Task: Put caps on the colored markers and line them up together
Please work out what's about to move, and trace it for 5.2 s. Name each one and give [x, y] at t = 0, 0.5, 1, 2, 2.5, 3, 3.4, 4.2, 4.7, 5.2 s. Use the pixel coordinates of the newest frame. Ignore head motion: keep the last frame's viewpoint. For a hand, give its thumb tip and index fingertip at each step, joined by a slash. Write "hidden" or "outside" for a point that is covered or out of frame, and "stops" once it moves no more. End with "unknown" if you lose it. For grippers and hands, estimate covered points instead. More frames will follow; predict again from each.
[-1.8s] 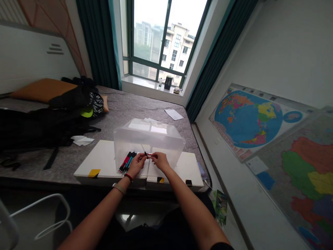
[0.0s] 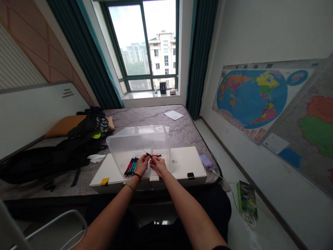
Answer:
right hand: [153, 155]/[152, 158] [152, 155]/[151, 159] [152, 155]/[151, 161] [148, 159]/[149, 161] [148, 159]/[149, 161] [148, 160]/[149, 162] [147, 160]/[147, 159] [148, 160]/[149, 160] [149, 159]/[150, 159] [152, 157]/[153, 157]

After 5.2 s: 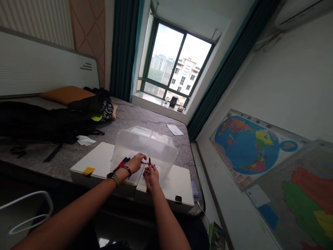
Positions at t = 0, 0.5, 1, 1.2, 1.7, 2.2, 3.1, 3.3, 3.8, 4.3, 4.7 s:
red pen barrel: [145, 163] [147, 162] [148, 162] [148, 164] [147, 161] [142, 153] [143, 148] [143, 148] [145, 148] [146, 154] [147, 153]
left hand: [140, 161]/[146, 160] [139, 160]/[142, 162] [143, 162]/[145, 163] [143, 162]/[145, 163] [141, 161]/[144, 162] [139, 154]/[140, 154] [137, 148]/[140, 147] [136, 147]/[140, 147] [137, 146]/[142, 145] [146, 150]/[144, 146] [148, 156]/[146, 155]

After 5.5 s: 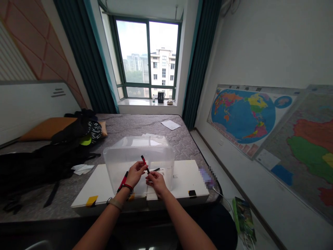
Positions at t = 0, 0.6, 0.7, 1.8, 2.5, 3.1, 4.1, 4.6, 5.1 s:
red pen barrel: [144, 162] [146, 162] [145, 162] [140, 168] [143, 172] [137, 166] [147, 169] [149, 172] [148, 174]
left hand: [147, 166]/[146, 165] [148, 166]/[147, 163] [148, 166]/[147, 163] [142, 169]/[141, 168] [147, 176]/[147, 169] [139, 167]/[140, 163] [147, 172]/[150, 166] [150, 177]/[153, 172] [149, 177]/[152, 172]
right hand: [149, 174]/[148, 174] [149, 174]/[149, 175] [150, 173]/[148, 175] [154, 171]/[152, 172] [152, 173]/[153, 171] [151, 174]/[151, 172] [144, 181]/[143, 182] [160, 169]/[159, 168] unknown

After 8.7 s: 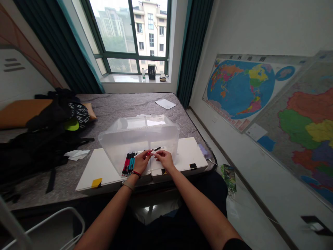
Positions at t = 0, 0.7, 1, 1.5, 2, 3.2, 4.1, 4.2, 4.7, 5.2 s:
red pen barrel: [149, 153] [149, 154] [149, 156] [149, 155] [149, 145] [143, 149] [144, 150] stops
left hand: [152, 154]/[153, 151] [152, 154]/[153, 152] [152, 155]/[153, 152] [152, 154]/[153, 150] [153, 145]/[153, 142] [143, 145]/[143, 143] [148, 150]/[147, 147] [150, 150]/[148, 148] stops
right hand: [155, 154]/[156, 153] [154, 153]/[154, 151] [152, 155]/[149, 154] [157, 152]/[157, 150] [146, 155]/[146, 154] [158, 154]/[157, 152] [159, 155]/[157, 152] [158, 155]/[156, 153] [156, 153]/[158, 153] [154, 154]/[155, 154]

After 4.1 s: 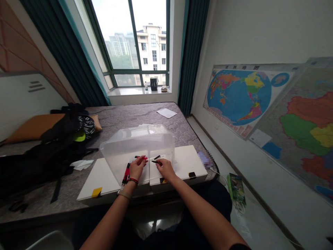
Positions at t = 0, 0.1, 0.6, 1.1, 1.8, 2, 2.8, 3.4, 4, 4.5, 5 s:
left hand: [147, 159]/[145, 156] [148, 159]/[147, 157] [149, 158]/[148, 157] [149, 160]/[146, 159] [150, 161]/[147, 159] [150, 161]/[147, 159] [149, 161]/[147, 159] [149, 161]/[148, 160] stops
right hand: [157, 164]/[155, 161] [156, 164]/[154, 162] [154, 162]/[156, 162] [153, 163]/[153, 163] [154, 163]/[155, 162] [155, 161]/[155, 164] [154, 161]/[154, 166] [154, 163]/[154, 165] [154, 162]/[154, 168] [152, 165]/[151, 166] [153, 165]/[154, 166]

